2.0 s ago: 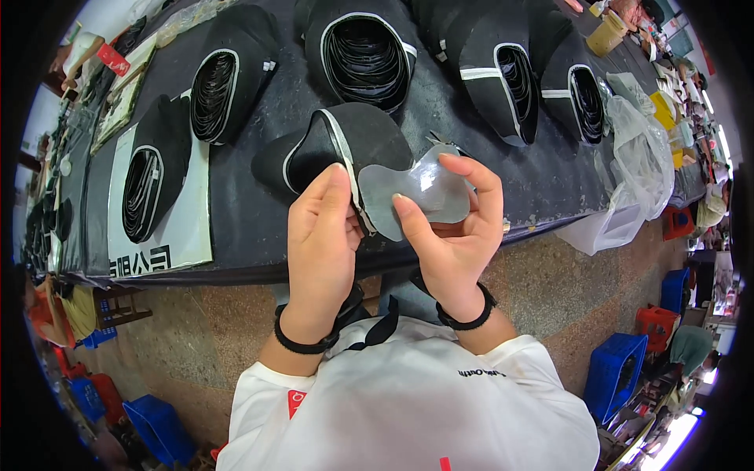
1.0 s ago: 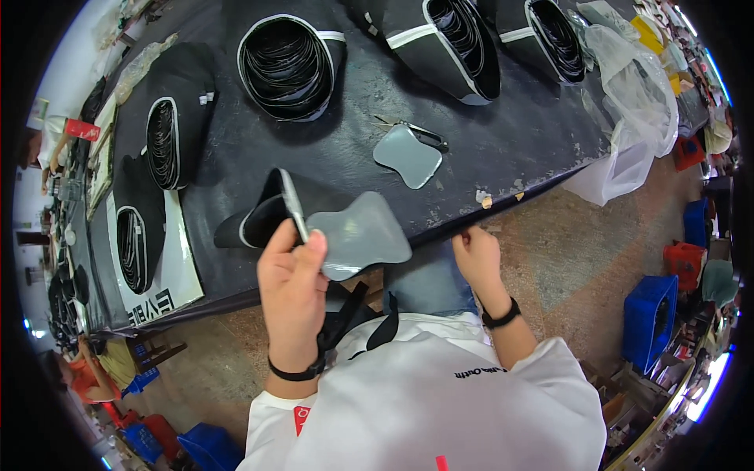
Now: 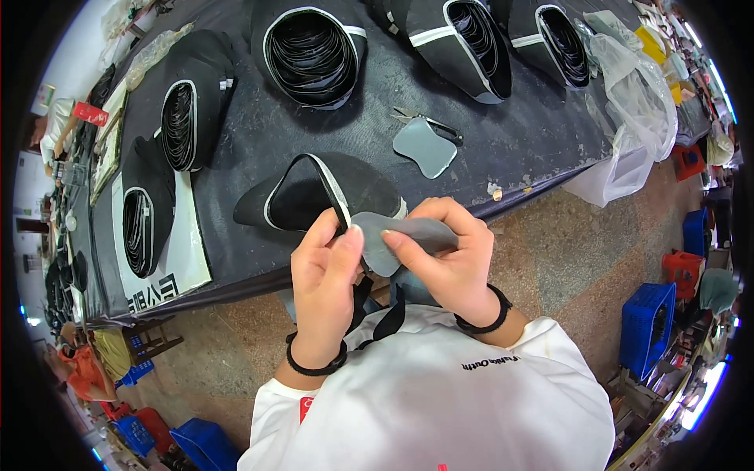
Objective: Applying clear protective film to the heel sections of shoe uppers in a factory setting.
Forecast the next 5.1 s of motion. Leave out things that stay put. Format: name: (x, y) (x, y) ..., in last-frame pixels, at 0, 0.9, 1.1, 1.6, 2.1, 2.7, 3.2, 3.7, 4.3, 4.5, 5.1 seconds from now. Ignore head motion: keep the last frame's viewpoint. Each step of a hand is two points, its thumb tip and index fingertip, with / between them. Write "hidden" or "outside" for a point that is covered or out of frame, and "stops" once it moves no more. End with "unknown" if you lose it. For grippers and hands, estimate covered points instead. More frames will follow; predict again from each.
black shoe upper with white trim: (318, 192) (313, 188) (313, 190) (316, 181) (362, 237) (374, 267) (384, 268) (365, 257) (398, 217) (390, 224) (380, 235)
gray translucent heel film: (398, 238) (380, 218) (383, 213) (369, 214) (367, 192) (367, 206) (379, 238) (353, 237) (430, 235) (421, 239) (414, 255)
left hand: (349, 221)/(367, 215) (352, 229)/(348, 201) (357, 227)/(352, 200) (349, 230)/(359, 211) (362, 233)/(359, 236) (365, 239)/(365, 236) (369, 247)/(366, 232) (305, 255)/(316, 210) (392, 241)/(404, 206) (391, 254)/(397, 214) (393, 278)/(392, 230)
right hand: (392, 236)/(405, 227) (378, 217)/(400, 168) (377, 218)/(398, 157) (409, 202)/(412, 161) (406, 224)/(405, 197) (411, 243)/(401, 222) (416, 226)/(411, 219) (636, 170)/(638, 169) (545, 187)/(549, 163) (445, 254)/(435, 188) (419, 224)/(428, 211)

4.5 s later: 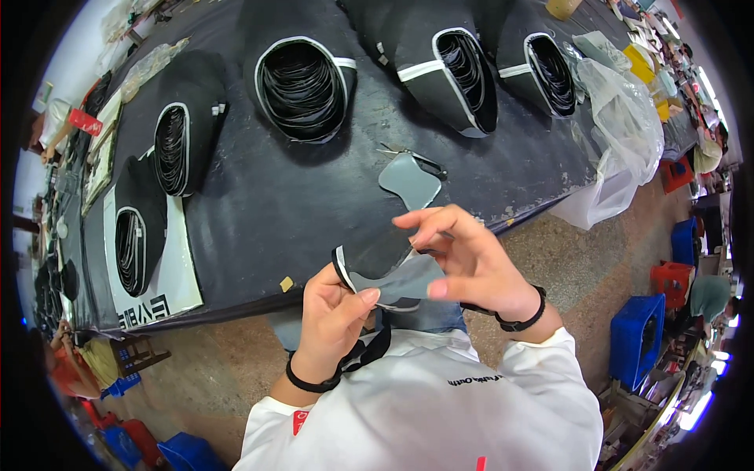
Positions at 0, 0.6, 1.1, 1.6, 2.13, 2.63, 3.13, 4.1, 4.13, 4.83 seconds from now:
black shoe upper with white trim: (375, 261) (363, 275) (347, 258) (356, 260) (365, 262) (356, 259) (338, 251) (298, 34) (298, 33) (294, 46)
gray translucent heel film: (403, 278) (396, 292) (373, 274) (373, 277) (378, 294) (365, 293) (349, 289) hidden hidden hidden
left hand: (375, 291)/(381, 252) (377, 312)/(376, 268) (347, 303)/(349, 253) (342, 301)/(354, 253) (320, 248)/(367, 252) (326, 259)/(362, 251) (335, 294)/(332, 255) (324, 132)/(323, 69) (334, 134)/(328, 70) (376, 276)/(371, 217)
right hand: (425, 293)/(417, 232) (401, 264)/(410, 252) (413, 268)/(416, 273) (411, 262)/(420, 254) (383, 244)/(404, 273) (397, 232)/(368, 264) (372, 284)/(341, 251) (425, 299)/(424, 287) (436, 277)/(437, 263) (438, 118)/(419, 84)

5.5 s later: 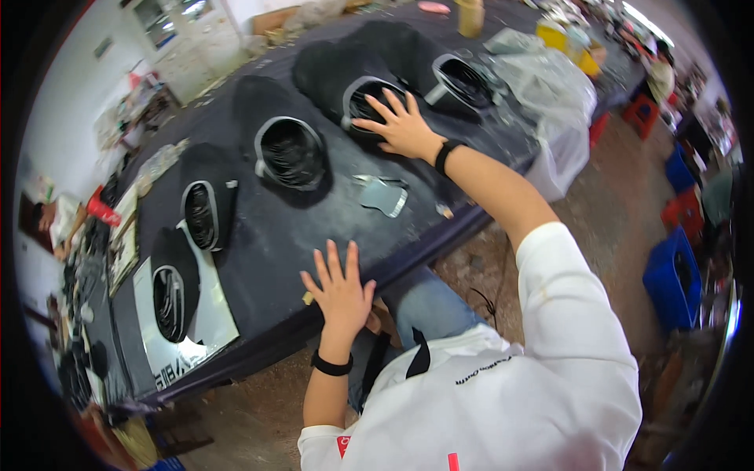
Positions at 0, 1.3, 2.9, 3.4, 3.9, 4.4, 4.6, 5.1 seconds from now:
black shoe upper with white trim: hidden hidden hidden (198, 193) (198, 193) (223, 236) (257, 239) (247, 227)
gray translucent heel film: hidden hidden hidden (513, 262) (421, 265) (297, 209) (265, 227) (275, 227)
left hand: (371, 284)/(351, 245) (356, 284)/(331, 233) (382, 275)/(344, 234) (372, 245)/(357, 223) (256, 246)/(230, 228) (198, 229)/(202, 236) (232, 229)/(237, 231) (230, 234)/(242, 228)
right hand: (385, 145)/(356, 123) (481, 269)/(478, 271) (498, 261)/(502, 267) (519, 260)/(522, 246) (427, 261)/(435, 256) (292, 208)/(294, 205) (264, 232)/(267, 212) (274, 230)/(276, 211)

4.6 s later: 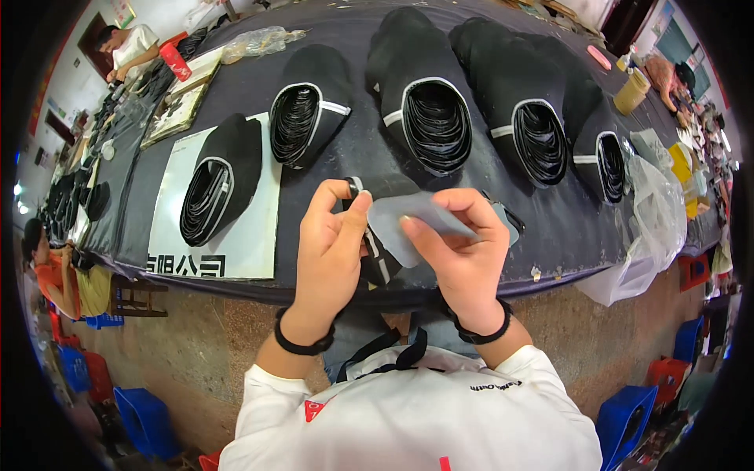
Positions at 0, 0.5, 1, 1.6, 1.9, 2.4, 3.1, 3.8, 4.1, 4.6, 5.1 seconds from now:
black shoe upper with white trim: (379, 218) (379, 200) (366, 200) (359, 208) (367, 214) (384, 252) (404, 275) (397, 287) (404, 294) (416, 283) (372, 282)
gray translucent heel film: (412, 224) (421, 228) (414, 215) (393, 221) (396, 232) (383, 241) (401, 235) (404, 237) (409, 256) (437, 267) (338, 244)
left hand: (362, 196)/(363, 198) (361, 206)/(376, 202) (391, 221)/(376, 199) (367, 242)/(349, 219) (368, 248)/(352, 226) (346, 248)/(351, 230) (390, 270)/(390, 231) (397, 265)/(395, 259) (409, 269)/(409, 263) (429, 283)/(429, 267) (316, 272)/(312, 245)
right hand: (407, 228)/(425, 210) (414, 228)/(435, 214) (419, 214)/(434, 208) (383, 235)/(409, 182) (394, 239)/(401, 187) (415, 237)/(391, 202) (443, 228)/(417, 190) (434, 251)/(434, 236) (436, 261)/(434, 255) (530, 246)/(528, 255) (645, 265)/(646, 264)

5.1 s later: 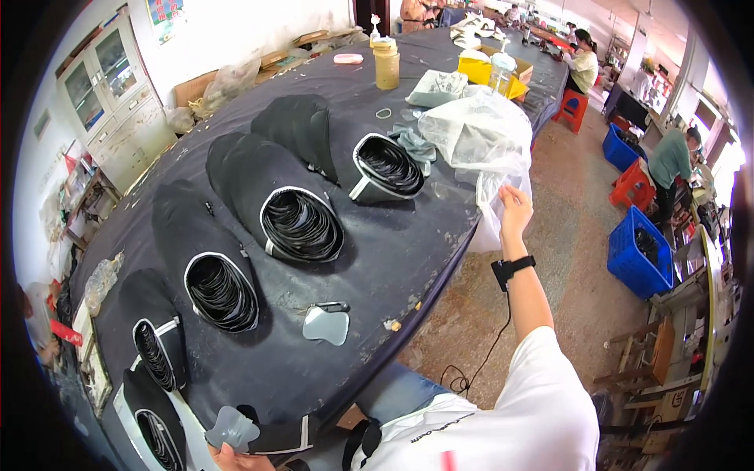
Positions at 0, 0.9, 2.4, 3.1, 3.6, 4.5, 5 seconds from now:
black shoe upper with white trim: (273, 436) (255, 393) (240, 407) (250, 407) (248, 410) (201, 280) (211, 297)
gray translucent heel film: (232, 429) (283, 394) (272, 413) (285, 419) (283, 423) hidden hidden
stack of gray heel films: (326, 325) (326, 325) (326, 325) (326, 325) (326, 325) (323, 325) (318, 355)
left hand: (234, 454)/(220, 439) (272, 414)/(260, 381) (273, 427)/(256, 403) (271, 409)/(272, 394) (299, 452)/(265, 409) (253, 336)/(244, 304) (311, 372)/(308, 362)
right hand: (505, 191)/(506, 188) (358, 332)/(337, 318) (275, 392)/(272, 391) (272, 386)/(271, 399) (294, 419)/(274, 407) (344, 335)/(335, 318) (334, 357)/(316, 346)

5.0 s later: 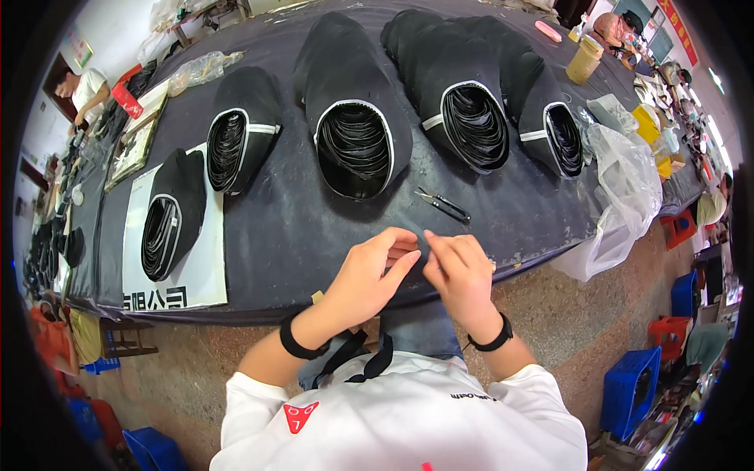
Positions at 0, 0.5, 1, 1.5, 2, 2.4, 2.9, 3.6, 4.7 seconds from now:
stack of gray heel films: (422, 245) (375, 238) (361, 244) (359, 243) (359, 243) (366, 252) (430, 213) stops
gray translucent heel film: hidden hidden hidden hidden hidden hidden (344, 254) (375, 264) (376, 254)
black shoe upper with white trim: hidden hidden hidden hidden hidden hidden (236, 131) (234, 136) (290, 234)
left hand: (413, 256)/(413, 245) (369, 254)/(373, 257) (369, 260)/(375, 258) (369, 261)/(371, 263) (370, 262)/(373, 264) (372, 270)/(372, 271) (331, 260)/(340, 256) (239, 206)/(224, 196) (324, 247)/(351, 248)
right hand: (435, 257)/(434, 235) (396, 275)/(387, 253) (387, 264)/(378, 249) (385, 269)/(375, 247) (384, 270)/(375, 249) (384, 267)/(381, 254) (455, 214)/(465, 190) (392, 264)/(387, 259) (374, 259)/(385, 239)

